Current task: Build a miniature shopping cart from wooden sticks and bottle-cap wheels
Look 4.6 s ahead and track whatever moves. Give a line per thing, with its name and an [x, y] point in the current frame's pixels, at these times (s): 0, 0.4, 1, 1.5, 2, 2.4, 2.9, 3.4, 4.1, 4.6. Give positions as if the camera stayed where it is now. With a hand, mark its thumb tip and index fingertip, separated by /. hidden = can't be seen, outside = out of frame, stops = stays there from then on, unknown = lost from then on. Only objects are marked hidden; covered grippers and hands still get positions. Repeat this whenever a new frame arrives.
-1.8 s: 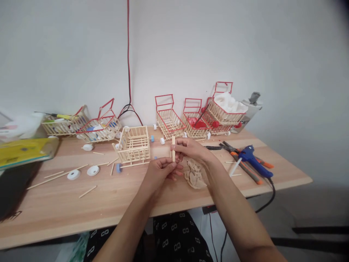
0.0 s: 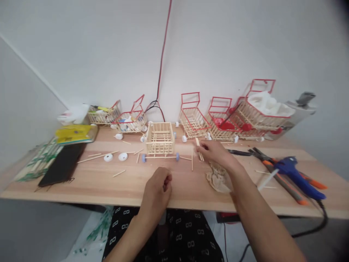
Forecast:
short wooden stick: [199, 148] [195, 140] [149, 135] [150, 137] [158, 137] stops
short wooden stick: [198, 151] [190, 159] stops
left hand: [163, 183]/[168, 183] [134, 153]/[136, 146] [143, 138]/[145, 135] stops
right hand: [197, 148]/[203, 152] [193, 139]/[193, 144] [155, 136]/[156, 140] [155, 135]/[156, 139] [172, 140]/[172, 138] [173, 138]/[173, 137] [173, 137]/[173, 139] stops

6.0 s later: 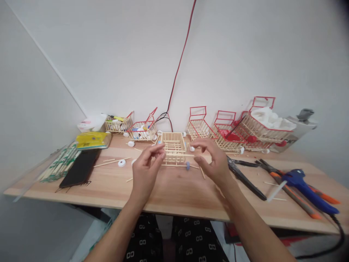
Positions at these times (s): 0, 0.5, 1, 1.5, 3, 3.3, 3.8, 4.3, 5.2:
short wooden stick: [181, 154] [169, 184] [181, 179] [182, 182] [203, 164] [200, 141] [196, 142] stops
long wooden stick: [110, 162] [110, 162] [114, 161] [116, 150] [163, 155] [158, 137] [160, 140] stops
left hand: [163, 154]/[162, 145] [167, 183]/[170, 180] [110, 164]/[112, 161] [109, 158]/[111, 156] [165, 159]/[159, 156] [155, 140]/[151, 140] [155, 143]/[152, 142] [156, 144]/[154, 144] [157, 144]/[161, 142]
right hand: [192, 155]/[190, 147] [175, 184]/[173, 187] [180, 181]/[180, 186] [178, 182]/[181, 190] [193, 164]/[192, 168] [192, 142]/[189, 142] [189, 141]/[187, 143] stops

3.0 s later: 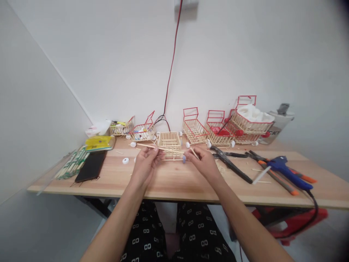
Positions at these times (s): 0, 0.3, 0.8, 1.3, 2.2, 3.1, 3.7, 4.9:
short wooden stick: [194, 154] [191, 135] [188, 136] [186, 136] [186, 136] [188, 143] stops
long wooden stick: [161, 148] [156, 134] [158, 137] stops
left hand: [161, 149]/[157, 148] [153, 135]/[150, 137] [154, 139]/[152, 139] [155, 139]/[153, 140] [156, 140]/[159, 138] [156, 140]/[158, 141] stops
right hand: [186, 153]/[186, 157] [185, 136]/[182, 137] [182, 136]/[181, 138] [182, 136]/[181, 139] [183, 136]/[182, 140] [184, 141]/[180, 136] [184, 143]/[180, 136] [184, 144]/[180, 136]

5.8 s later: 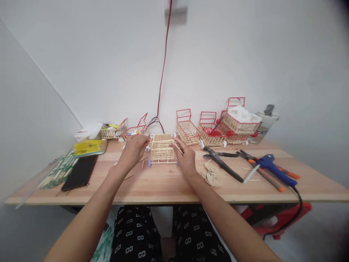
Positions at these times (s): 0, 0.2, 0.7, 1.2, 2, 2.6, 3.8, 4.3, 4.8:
short wooden stick: [178, 147] [180, 145] [181, 146] [182, 145] [185, 159] [179, 173] [183, 147] stops
long wooden stick: [151, 141] [153, 140] [153, 141] [154, 140] [155, 149] [161, 162] [154, 140] stops
left hand: [149, 142]/[151, 143] [149, 142]/[151, 143] [149, 141]/[151, 145] [149, 142]/[152, 145] [153, 153]/[153, 157] [162, 168]/[161, 171] [151, 140]/[153, 142] stops
right hand: [174, 145]/[173, 138] [174, 145]/[173, 137] [176, 144]/[173, 137] [176, 144]/[173, 138] [180, 155]/[178, 157] [180, 170]/[180, 171] [180, 144]/[176, 139] stops

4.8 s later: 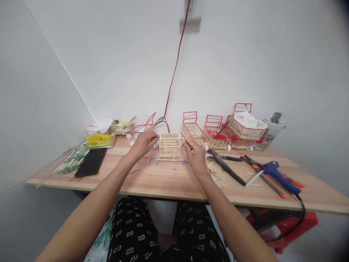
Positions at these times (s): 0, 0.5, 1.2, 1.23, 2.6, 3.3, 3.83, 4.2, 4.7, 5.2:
short wooden stick: [188, 144] [187, 145] [181, 157] [180, 160] [183, 172] stops
long wooden stick: [160, 138] [160, 138] [154, 136] [154, 137] [165, 162] [163, 162] [182, 159] [182, 172] [173, 167] [179, 170]
black cutting pliers: [223, 164] [223, 164] [223, 164] [223, 164] [220, 160] [241, 145] [210, 155] [206, 166] [198, 171] [190, 186]
left hand: [158, 139]/[159, 141] [158, 139]/[159, 142] [152, 139]/[153, 141] [152, 141]/[153, 142] [162, 168]/[163, 168] [162, 166]/[162, 170] [179, 166]/[180, 172] [182, 177]/[183, 183] [172, 173]/[172, 176] [177, 174]/[174, 179]
right hand: [185, 143]/[181, 139] [185, 144]/[181, 139] [185, 158]/[181, 157] [183, 161]/[180, 160] [227, 169]/[226, 169] [237, 157]/[236, 154] [206, 170]/[199, 164] [199, 179]/[187, 168] [195, 184]/[189, 188] [195, 199]/[195, 210]

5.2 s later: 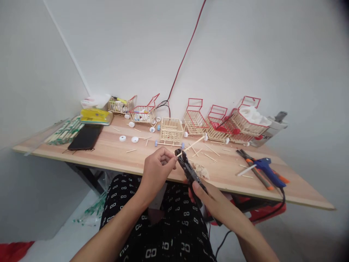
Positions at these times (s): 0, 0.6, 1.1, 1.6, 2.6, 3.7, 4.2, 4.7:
long wooden stick: [181, 154] [179, 156] [178, 157] [176, 160] [171, 169] [167, 170] stops
black cutting pliers: [189, 170] [185, 170] [184, 171] [182, 172] [176, 180] [174, 179] stops
left hand: [178, 158]/[174, 162] [177, 159]/[173, 165] [175, 161]/[173, 165] [171, 164]/[171, 169] [148, 163]/[153, 172] [157, 176]/[160, 184] stops
right hand: [192, 182]/[190, 192] [188, 182]/[185, 188] [185, 182]/[188, 192] [182, 183]/[183, 188] [177, 189]/[176, 195] [176, 186]/[184, 204] [174, 187]/[183, 206] [173, 187]/[181, 212]

